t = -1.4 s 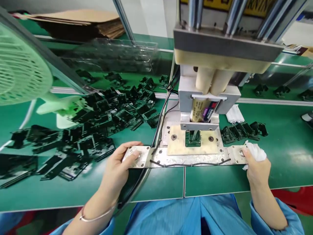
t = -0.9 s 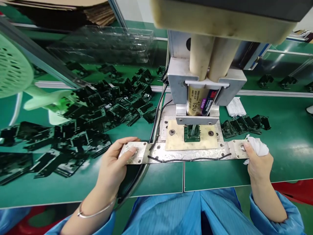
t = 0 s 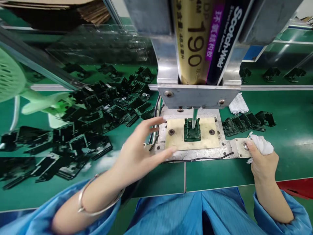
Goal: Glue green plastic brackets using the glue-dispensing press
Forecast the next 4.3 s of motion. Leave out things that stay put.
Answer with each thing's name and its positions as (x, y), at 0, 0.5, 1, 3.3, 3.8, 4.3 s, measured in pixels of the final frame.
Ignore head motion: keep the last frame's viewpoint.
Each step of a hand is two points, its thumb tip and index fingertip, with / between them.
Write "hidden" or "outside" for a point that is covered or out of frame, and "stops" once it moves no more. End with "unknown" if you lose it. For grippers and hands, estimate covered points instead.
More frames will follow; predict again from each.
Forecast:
white wiping cloth: (262, 145) (261, 145) (254, 192) hidden hidden (260, 156)
green plastic bracket: (192, 130) (188, 152) (188, 202) hidden hidden hidden
left hand: (172, 145)/(164, 121) (195, 151)/(181, 149) (189, 225)/(181, 187) unknown
right hand: (245, 141)/(251, 141) (245, 141)/(250, 140) (232, 192)/(241, 201) unknown

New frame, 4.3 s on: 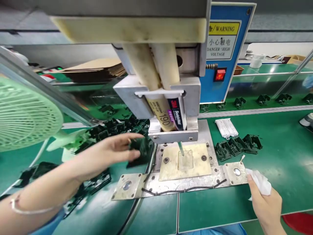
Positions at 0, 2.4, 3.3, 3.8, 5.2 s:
white wiping cloth: (260, 182) (258, 172) (257, 173) (254, 172) (258, 172)
green plastic bracket: (140, 151) (186, 159) stops
left hand: (147, 160)/(148, 145) (131, 177)/(136, 172) (132, 176)/(136, 171) (133, 174)/(134, 171) (136, 176)/(135, 170)
right hand: (247, 177)/(248, 180) (243, 169)/(248, 169) (240, 167)/(248, 170) (238, 168)/(244, 167) (241, 167)/(248, 167)

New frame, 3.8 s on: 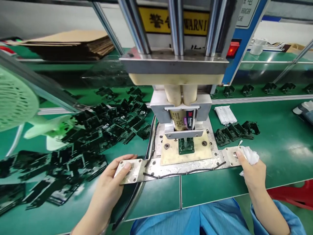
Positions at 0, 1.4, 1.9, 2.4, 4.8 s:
white wiping cloth: (249, 155) (253, 155) (253, 156) (264, 167) hidden
green plastic bracket: (186, 146) (186, 146) (186, 146) (183, 180) hidden
left hand: (132, 159)/(132, 157) (135, 162)/(133, 156) (186, 155)/(179, 131) (187, 180)/(184, 166) unknown
right hand: (236, 152)/(240, 151) (239, 151)/(244, 151) (238, 152)/(244, 153) (245, 162)/(250, 164) unknown

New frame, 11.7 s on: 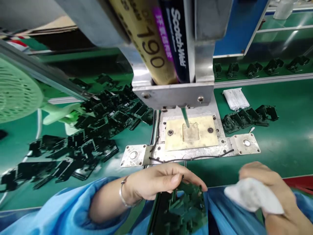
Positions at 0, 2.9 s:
white wiping cloth: (254, 196) (262, 150)
left hand: (184, 180)/(208, 195) (166, 131)/(168, 124)
right hand: (268, 228)/(245, 182) (250, 143)/(246, 145)

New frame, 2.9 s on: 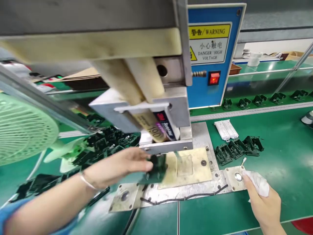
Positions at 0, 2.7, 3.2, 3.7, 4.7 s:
white wiping cloth: (258, 183) hidden hidden (257, 175) (257, 173)
green plastic bracket: (155, 168) (186, 167) stops
left hand: (162, 168)/(164, 159) (128, 196)/(137, 183) (128, 196)/(137, 182) (130, 188)/(135, 179) (133, 184)/(135, 178)

